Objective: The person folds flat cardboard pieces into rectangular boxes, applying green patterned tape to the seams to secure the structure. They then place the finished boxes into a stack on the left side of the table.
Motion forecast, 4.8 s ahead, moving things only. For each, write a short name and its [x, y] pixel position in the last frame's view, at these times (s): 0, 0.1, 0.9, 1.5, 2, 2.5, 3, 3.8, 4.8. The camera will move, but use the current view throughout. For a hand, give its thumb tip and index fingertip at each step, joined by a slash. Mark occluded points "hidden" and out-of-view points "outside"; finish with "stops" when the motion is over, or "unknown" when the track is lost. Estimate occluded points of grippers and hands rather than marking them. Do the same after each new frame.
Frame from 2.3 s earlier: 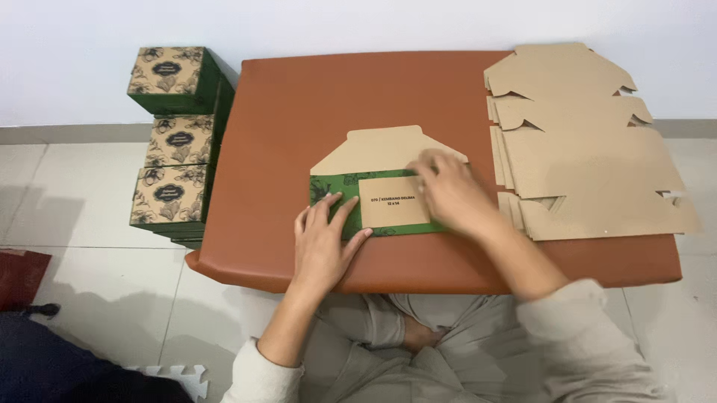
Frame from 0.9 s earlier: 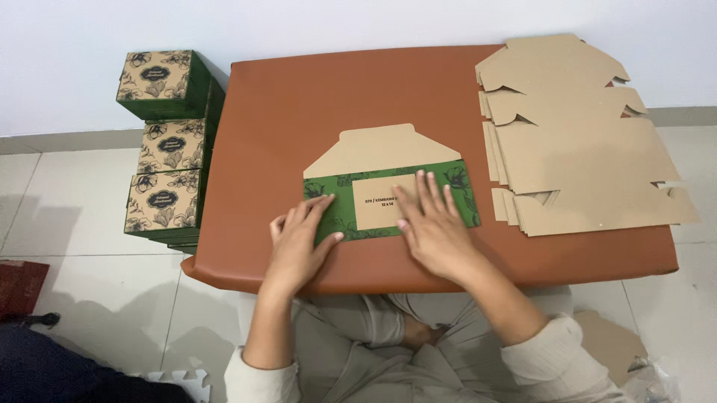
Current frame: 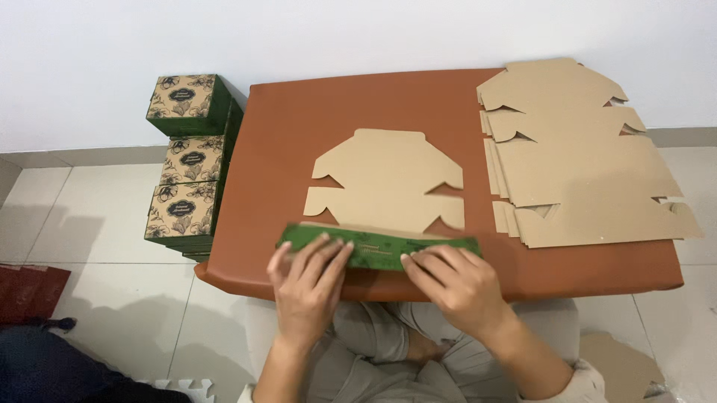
green and brown cardboard box blank: [384, 207] [387, 204] [383, 214] [391, 234] [405, 246] [399, 245] [395, 212] [399, 210] [396, 206]
left hand: [343, 258]/[348, 245] [349, 277]/[358, 266] [328, 306]/[312, 245] [375, 324]/[366, 303] [336, 312]/[350, 253] [346, 323]/[367, 272] [354, 251]/[339, 249] [383, 261]/[378, 237] [361, 217]/[350, 169]
right hand: [419, 260]/[408, 257] [431, 264]/[420, 259] [521, 235]/[477, 199] [416, 297]/[395, 282] [465, 287]/[450, 268] [470, 335]/[429, 281] [437, 240]/[438, 220] [385, 251]/[391, 223] [427, 195]/[424, 150]

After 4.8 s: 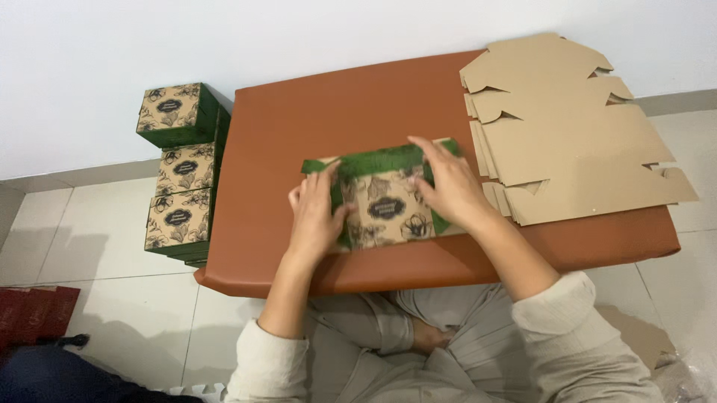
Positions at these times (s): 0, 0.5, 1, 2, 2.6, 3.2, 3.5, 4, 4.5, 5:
green and brown cardboard box blank: [387, 196] [383, 174] [381, 184] [378, 181] [379, 184] [372, 183] [352, 184] [365, 183] [364, 184] [368, 209]
left hand: [353, 210]/[338, 164] [348, 238]/[350, 235] [365, 271]/[361, 269] [378, 257]/[364, 251] [350, 257]/[358, 242] [304, 282]/[320, 262] [344, 299]/[339, 253] [392, 293]/[377, 247] [385, 284]/[374, 244] [397, 284]/[398, 254]
right hand: [416, 182]/[409, 137] [418, 240]/[414, 241] [426, 260]/[422, 263] [387, 252]/[395, 231] [440, 244]/[429, 233] [378, 264]/[368, 267] [445, 238]/[424, 215] [394, 292]/[401, 236] [397, 290]/[393, 243] [430, 270]/[415, 256]

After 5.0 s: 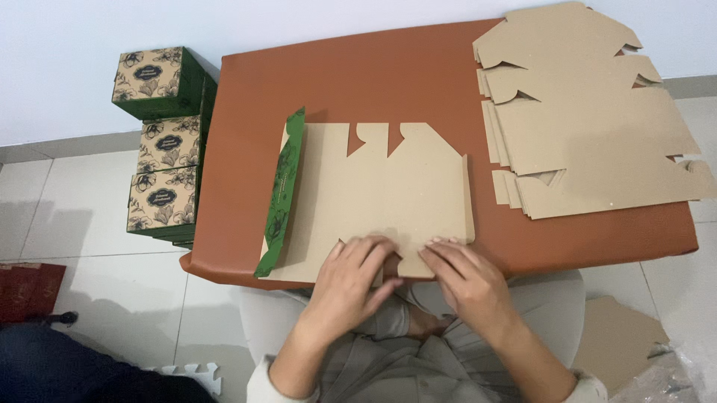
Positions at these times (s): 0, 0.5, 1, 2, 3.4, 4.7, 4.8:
green and brown cardboard box blank: [367, 198] [367, 196] [368, 195] [367, 200] [367, 194] [356, 184] [355, 183]
left hand: [397, 281]/[399, 248] [394, 236]/[384, 233] [392, 236]/[381, 227] [355, 255]/[361, 242] [351, 237]/[343, 218] [312, 253]/[316, 239] [312, 246]/[313, 238]
right hand: [432, 265]/[417, 251] [434, 226]/[443, 213] [444, 233]/[436, 217] [407, 275]/[409, 258] [358, 237]/[372, 188] [365, 244]/[359, 228] [355, 231]/[357, 227]

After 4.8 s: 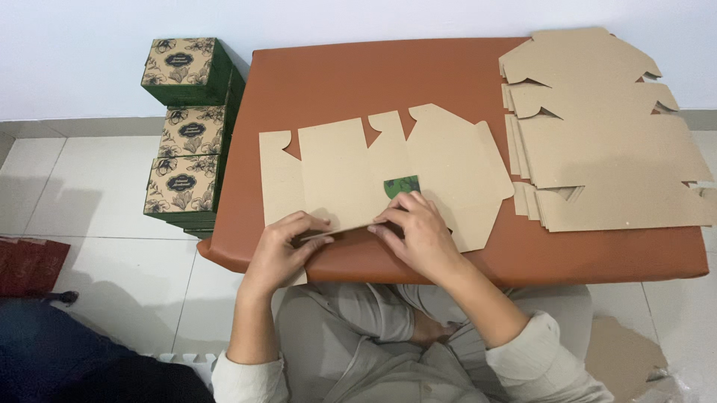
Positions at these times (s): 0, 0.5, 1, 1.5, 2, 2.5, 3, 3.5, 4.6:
green and brown cardboard box blank: [379, 182] [378, 179] [378, 181] [381, 180] [372, 180] [330, 167] [346, 186] [325, 198] [330, 198]
left hand: [331, 241]/[333, 232] [328, 225]/[299, 209] [321, 234]/[304, 202] [283, 240]/[292, 207] [252, 276]/[274, 233] [292, 263]/[298, 250] [406, 281]/[391, 262] [417, 268]/[422, 232] [412, 233]/[402, 230]
right hand: [374, 229]/[376, 226] [374, 219]/[388, 206] [342, 226]/[351, 193] [378, 235]/[339, 194] [304, 283]/[280, 266] [440, 233]/[416, 227] [415, 256]/[400, 248] [445, 247]/[430, 233] [443, 231]/[452, 185]

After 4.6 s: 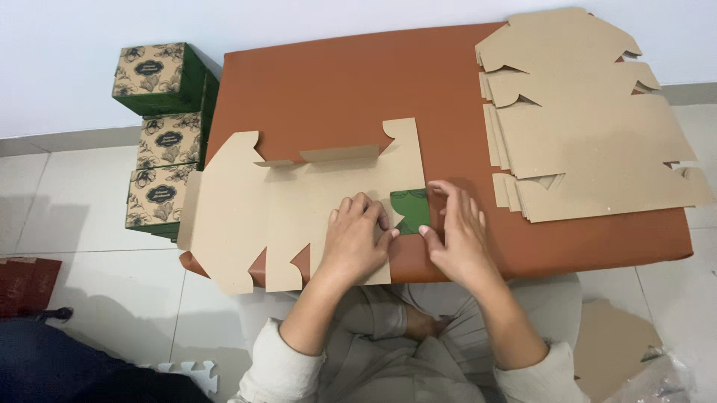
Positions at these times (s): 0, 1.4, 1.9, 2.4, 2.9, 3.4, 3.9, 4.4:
green and brown cardboard box blank: [308, 204] [306, 206] [308, 204] [308, 204] [362, 180] stops
left hand: [394, 234]/[383, 232] [344, 256]/[344, 244] [322, 250]/[323, 243] [293, 280]/[305, 246] [348, 246]/[358, 238] [343, 233]/[349, 225] [348, 227]/[323, 192] [342, 233]/[326, 199]
right hand: [424, 230]/[430, 184] [379, 230]/[360, 214] [370, 253]/[354, 244] [384, 248]/[370, 236] [451, 213]/[436, 196] [379, 226]/[374, 223] [360, 225]/[372, 189] [378, 220]/[372, 205]

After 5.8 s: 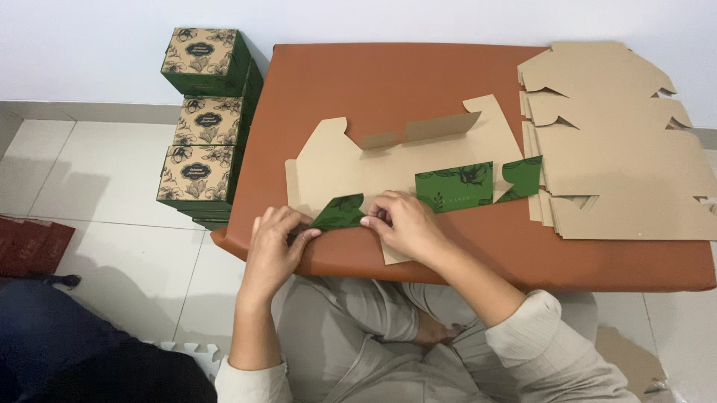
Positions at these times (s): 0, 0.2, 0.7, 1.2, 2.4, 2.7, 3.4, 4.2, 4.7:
green and brown cardboard box blank: [406, 176] [407, 175] [408, 176] [408, 178] [392, 180] [394, 191] [408, 184] [411, 179] [408, 171]
left hand: [318, 227]/[312, 228] [320, 233]/[307, 232] [317, 233]/[293, 222] [314, 231]/[300, 211] [377, 246]/[438, 226] [356, 270]/[366, 269] [364, 239]/[388, 225] [376, 284]/[364, 242] [370, 272]/[339, 200]
right hand: [369, 222]/[375, 223] [367, 222]/[376, 223] [370, 232]/[346, 216] [358, 243]/[346, 228] [445, 288]/[439, 275] [426, 318]/[416, 287] [451, 236]/[453, 201] [461, 280]/[462, 213] [462, 265]/[453, 228]

